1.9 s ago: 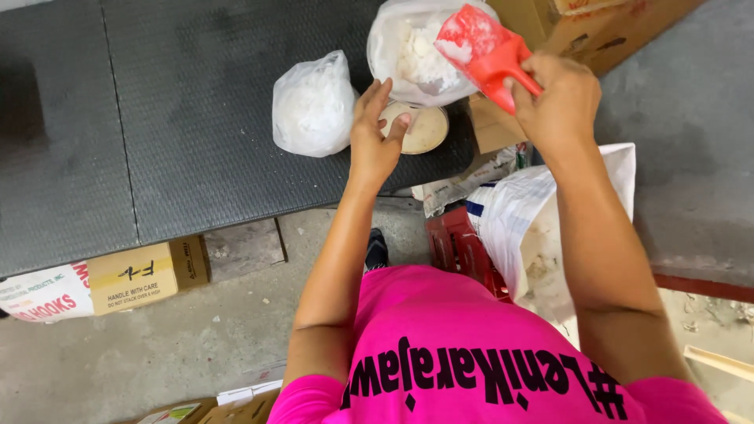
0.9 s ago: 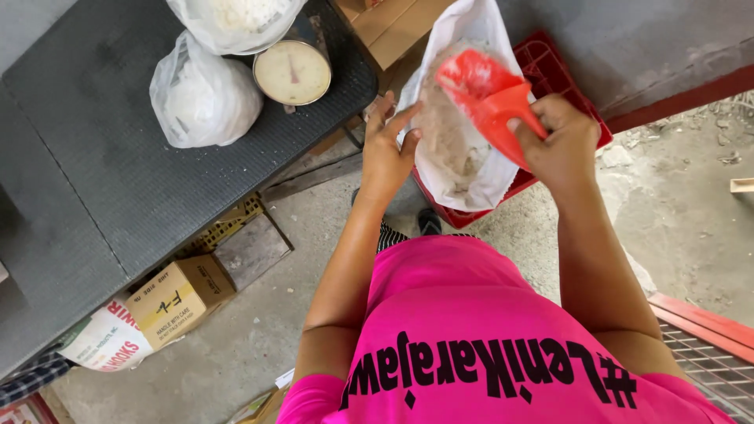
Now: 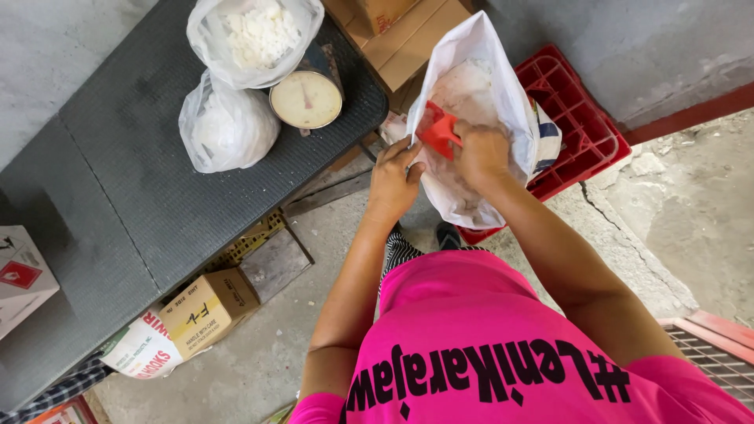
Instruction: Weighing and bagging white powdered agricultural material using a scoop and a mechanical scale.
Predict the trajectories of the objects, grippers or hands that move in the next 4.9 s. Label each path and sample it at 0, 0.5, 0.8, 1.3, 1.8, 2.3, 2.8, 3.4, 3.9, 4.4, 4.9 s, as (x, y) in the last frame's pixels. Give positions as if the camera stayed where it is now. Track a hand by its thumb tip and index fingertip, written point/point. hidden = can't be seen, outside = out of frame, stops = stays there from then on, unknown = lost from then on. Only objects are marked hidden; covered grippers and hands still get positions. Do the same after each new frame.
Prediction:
red plastic scoop: (439, 128) (460, 135) (452, 112) (281, 50) (209, 41) (216, 25) (187, 9) (443, 81) (468, 126) (463, 106) (470, 85)
left hand: (421, 167)/(418, 142) (410, 162)/(401, 129) (381, 155)/(363, 120) (234, 110)/(198, 75) (229, 116)/(227, 105) (226, 113)/(224, 96) (218, 111)/(207, 85) (390, 144)/(390, 107) (411, 161)/(412, 129) stops
right hand: (452, 144)/(456, 130) (478, 154)/(487, 144) (481, 133)/(493, 127) (314, 60)/(325, 46) (220, 39)/(219, 23) outside/(221, 0) (216, 18)/outside (466, 100)/(477, 101) (480, 155)/(487, 143) (470, 143)/(475, 121) (449, 129)/(453, 120)

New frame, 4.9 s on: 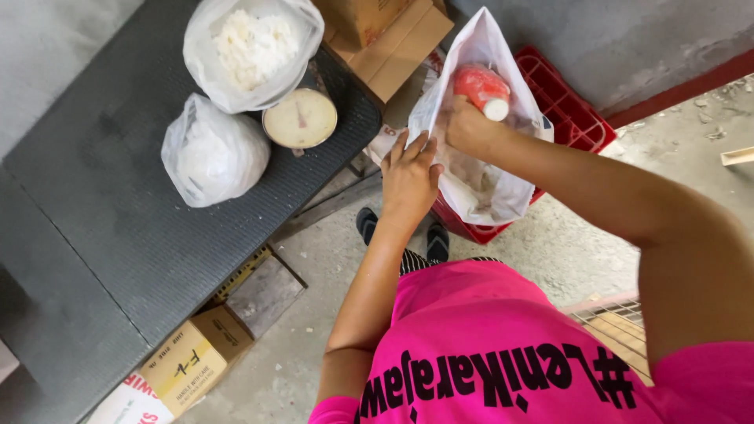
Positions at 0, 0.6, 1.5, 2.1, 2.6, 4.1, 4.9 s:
red plastic scoop: (481, 90) (483, 87) (479, 160) (474, 168) (499, 136) (208, 22) (331, 40)
left hand: (439, 171)/(434, 141) (436, 174)/(430, 143) (433, 169)/(430, 141) (431, 167)/(430, 141) (418, 157)/(405, 116) (207, 112)/(176, 84) (240, 96)/(216, 65)
right hand: (463, 134)/(466, 125) (475, 126)/(480, 124) (488, 194)/(488, 182) (480, 194)/(494, 178) (527, 158)/(538, 156) (224, 13)/(215, 3) (361, 55)/(370, 50)

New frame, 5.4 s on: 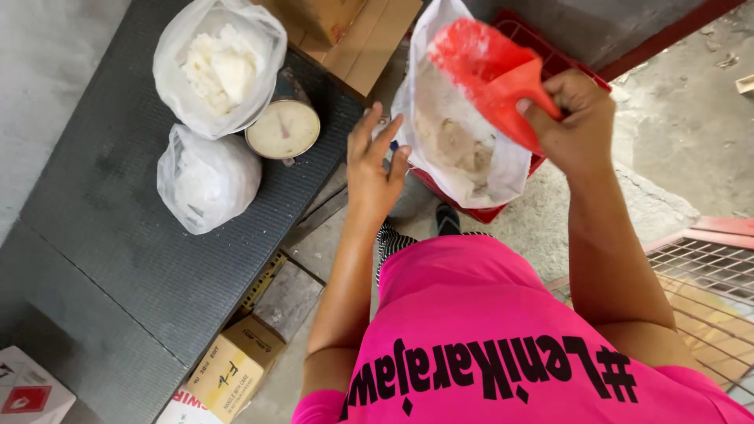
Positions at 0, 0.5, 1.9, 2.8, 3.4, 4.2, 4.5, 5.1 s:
red plastic scoop: (495, 78) (457, 147) (450, 120) (456, 116) (366, 98) (123, 98) (94, 88) (213, 46)
left hand: (405, 147)/(398, 117) (428, 176)/(419, 145) (427, 170)/(422, 142) (419, 160)/(396, 121) (305, 155)/(262, 121) (157, 134)/(127, 116) (143, 134)/(115, 116) (144, 138)/(91, 115)
right hand: (526, 101)/(537, 103) (482, 160)/(478, 151) (471, 139)/(471, 127) (481, 132)/(488, 122) (404, 113)/(416, 105) (141, 85)/(133, 78) (119, 98)/(119, 90) (255, 58)/(258, 52)

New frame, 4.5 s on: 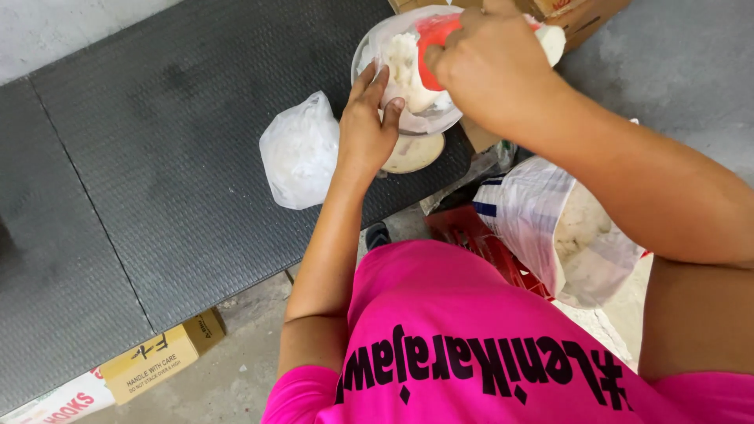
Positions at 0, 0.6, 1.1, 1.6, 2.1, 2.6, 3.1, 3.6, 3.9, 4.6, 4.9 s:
red plastic scoop: (438, 47) (554, 78) (709, 189) (617, 215) (636, 206) (615, 218) (594, 220) (647, 243) (676, 235) (571, 129) (503, 71)
left hand: (399, 100)/(384, 67) (446, 120)/(437, 77) (614, 220)/(638, 196) (582, 241)/(595, 218) (578, 236)/(591, 218) (576, 239)/(591, 221) (578, 239)/(596, 220) (606, 242)/(624, 206) (610, 245)/(632, 208) (462, 113)/(477, 70) (404, 63)/(412, 41)
right hand: (454, 72)/(461, 65) (589, 113)/(600, 112) (722, 227)/(730, 236) (624, 239)/(627, 233) (637, 223)/(641, 215) (614, 247)/(616, 240) (592, 243)/(604, 235) (662, 271)/(668, 269) (697, 264)/(708, 267) (602, 151)/(618, 146) (541, 87)/(549, 74)

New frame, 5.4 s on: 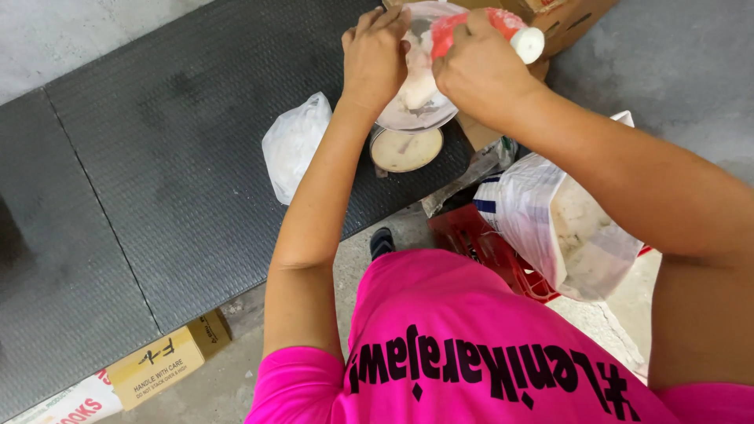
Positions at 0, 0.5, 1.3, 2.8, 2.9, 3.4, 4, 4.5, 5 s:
red plastic scoop: (465, 29) (492, 42) (629, 234) (619, 237) (633, 233) (593, 171) (424, 29) (415, 13) (531, 92)
left hand: (400, 46)/(404, 13) (399, 73)/(399, 27) (570, 228)/(597, 210) (558, 219)/(580, 206) (555, 215)/(576, 200) (494, 188)/(509, 166) (358, 99)/(342, 66) (360, 85)/(338, 42) (435, 120)/(430, 85)
right hand: (457, 73)/(462, 65) (529, 71)/(536, 63) (644, 253)/(653, 249) (632, 266)/(641, 260) (652, 262)/(662, 261) (623, 200)/(637, 207) (446, 48)/(451, 47) (437, 56)/(437, 40) (558, 122)/(570, 128)

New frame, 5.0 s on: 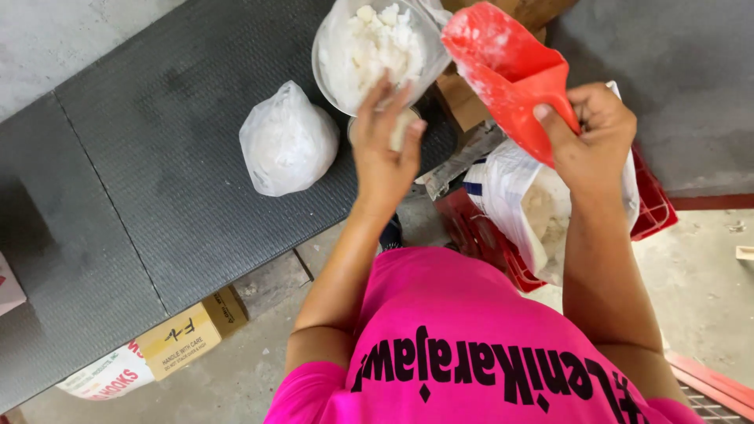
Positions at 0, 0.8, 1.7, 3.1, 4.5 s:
red plastic scoop: (512, 78) (644, 202) (585, 173) (661, 177) (448, 32)
left hand: (412, 115)/(401, 82) (546, 215)/(576, 187) (547, 218)/(573, 188) (572, 191)/(598, 155) (384, 124)/(372, 88)
right hand: (542, 106)/(556, 111) (666, 228)/(677, 222) (593, 193)/(593, 187) (682, 212)/(696, 216) (490, 50)/(492, 37)

